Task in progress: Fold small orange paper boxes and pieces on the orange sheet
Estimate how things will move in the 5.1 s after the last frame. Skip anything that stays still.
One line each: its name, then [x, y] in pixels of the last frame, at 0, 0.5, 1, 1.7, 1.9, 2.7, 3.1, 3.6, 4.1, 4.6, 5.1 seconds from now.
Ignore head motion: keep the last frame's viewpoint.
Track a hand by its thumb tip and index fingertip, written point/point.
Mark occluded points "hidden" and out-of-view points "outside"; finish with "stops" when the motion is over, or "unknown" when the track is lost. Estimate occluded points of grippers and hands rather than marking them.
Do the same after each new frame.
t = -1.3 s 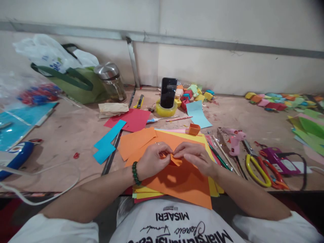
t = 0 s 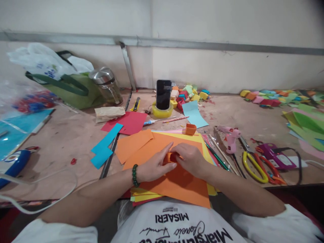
small orange paper box: [171, 158] [170, 157] [171, 161] [168, 153] [169, 156] [168, 156] [173, 145] [177, 139] stops
orange paper strip: [131, 151] [131, 151] [131, 151] [131, 151] [131, 151] [131, 151] [131, 151] [130, 148] [174, 176] [172, 167] [169, 162]
left hand: [175, 166]/[176, 145] [173, 165]/[174, 141] [173, 170]/[176, 142] [172, 162]/[178, 150] [170, 153]/[179, 152] [171, 153]/[174, 152] [171, 153]/[172, 141] [129, 150]/[134, 152] [163, 177]/[168, 177] [157, 166]/[157, 172] [157, 159]/[152, 169]
right hand: [178, 152]/[171, 154] [175, 154]/[176, 158] [176, 154]/[183, 162] [172, 158]/[172, 158] [173, 155]/[172, 158] [171, 161]/[173, 169] [176, 149]/[174, 152] [186, 150]/[180, 142] [183, 173]/[176, 173] [185, 167]/[184, 170] [183, 162]/[185, 166]

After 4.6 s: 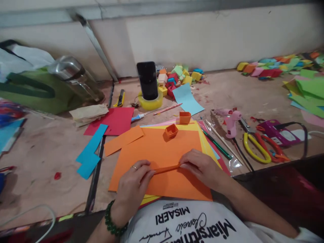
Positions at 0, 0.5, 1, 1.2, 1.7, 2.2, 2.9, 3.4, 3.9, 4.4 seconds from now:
orange paper strip: [166, 167] [163, 161] [162, 162] [162, 163] [165, 163] [164, 164] [164, 165] [166, 163] [166, 174] [163, 170]
left hand: [150, 168]/[152, 173] [150, 159]/[146, 170] [148, 158]/[146, 169] [147, 158]/[147, 169] [145, 175]/[159, 164] [149, 176]/[161, 164] [149, 174]/[150, 172] [151, 169]/[158, 165] [154, 174]/[158, 176] [150, 172]/[151, 175]
right hand: [181, 162]/[181, 166] [179, 156]/[182, 160] [178, 154]/[182, 159] [178, 153]/[183, 159] [179, 154]/[182, 158] [173, 164]/[168, 164] [186, 161]/[179, 166] [178, 160]/[170, 153] [178, 169]/[174, 170] [180, 164]/[184, 170]

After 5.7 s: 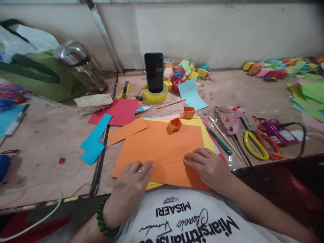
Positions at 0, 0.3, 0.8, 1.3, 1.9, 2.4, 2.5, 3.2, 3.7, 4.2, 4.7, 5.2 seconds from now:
orange paper strip: [169, 164] [171, 160] [186, 168] [168, 167] [170, 162] [169, 162] [170, 162] [170, 161] [171, 162] [167, 158] [168, 156] [178, 160]
left hand: [143, 175]/[155, 167] [158, 166]/[163, 160] [163, 162]/[176, 152] [155, 167]/[162, 168] [156, 166]/[159, 170] [154, 165]/[160, 164] [155, 165]/[161, 161] [155, 162]/[158, 156] [155, 174]/[161, 168] [155, 159]/[156, 164] [153, 157]/[154, 160] [176, 159]/[175, 171]
right hand: [193, 163]/[183, 163] [182, 160]/[179, 158] [193, 175]/[183, 175] [182, 159]/[176, 162] [185, 158]/[185, 162] [183, 156]/[188, 160] [184, 156]/[188, 160] [185, 154]/[184, 157] [195, 163]/[184, 162] [180, 154]/[179, 156] [183, 154]/[182, 154] [180, 154]/[179, 158]

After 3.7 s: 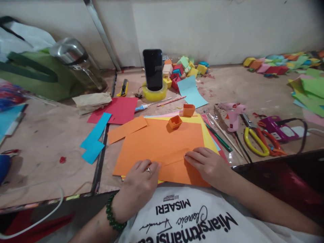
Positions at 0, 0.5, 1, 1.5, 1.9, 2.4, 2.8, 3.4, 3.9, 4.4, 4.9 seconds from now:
orange paper strip: [171, 159] [168, 155] [168, 154] [179, 157] [165, 136] [163, 139] [169, 142] [177, 131] [170, 145] [178, 143] [171, 128]
left hand: [155, 171]/[162, 165] [155, 157]/[156, 162] [154, 154]/[155, 158] [176, 156]/[175, 168] [172, 126]/[170, 138] [170, 132]/[168, 140] [175, 133]/[173, 142] [181, 142]/[178, 149] [175, 134]/[167, 146] [181, 139]/[166, 153] [179, 141]/[165, 149]
right hand: [195, 160]/[184, 159] [181, 151]/[180, 153] [183, 151]/[182, 151] [180, 151]/[180, 155] [165, 120]/[167, 110] [167, 117]/[170, 124] [165, 121]/[171, 125] [177, 105]/[184, 111] [168, 118]/[174, 119] [190, 95]/[195, 93] [170, 121]/[174, 110]

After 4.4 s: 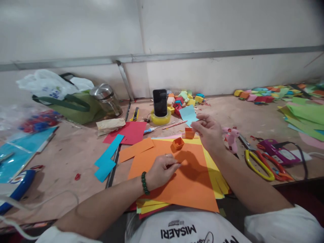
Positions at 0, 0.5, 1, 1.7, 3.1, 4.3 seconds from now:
orange paper strip: [182, 163] [176, 149] [175, 153] [161, 138] [168, 140] [168, 136]
left hand: [184, 159]/[172, 172] [183, 161]/[171, 168] [177, 154]/[168, 165] [168, 142]/[166, 148] [169, 148]/[169, 151] [172, 147]/[168, 150]
right hand: [189, 123]/[193, 121] [174, 143]/[178, 133] [175, 141]/[177, 132] [177, 146]/[169, 146] [170, 150]/[175, 153] [172, 151]/[168, 155]

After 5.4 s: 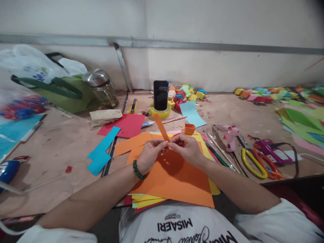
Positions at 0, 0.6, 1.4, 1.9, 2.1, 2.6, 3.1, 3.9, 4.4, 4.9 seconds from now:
orange paper strip: [163, 130] [163, 130] [167, 130] [174, 129] [175, 131] [182, 132] [179, 136] [174, 162] [166, 158] [171, 152]
left hand: [172, 143]/[169, 145] [172, 143]/[169, 150] [170, 140]/[167, 145] [171, 143]/[166, 149] [172, 143]/[168, 149] [173, 144]/[174, 151] [176, 148]/[174, 155] [172, 144]/[173, 150] [171, 146]/[173, 149] [171, 149]/[172, 157]
right hand: [167, 143]/[171, 145] [169, 143]/[172, 146] [167, 146]/[172, 153] [168, 144]/[173, 151] [169, 144]/[177, 153] [172, 142]/[173, 143] [170, 143]/[171, 146] [175, 150]/[165, 150] [172, 145]/[171, 146] [171, 146]/[173, 151]

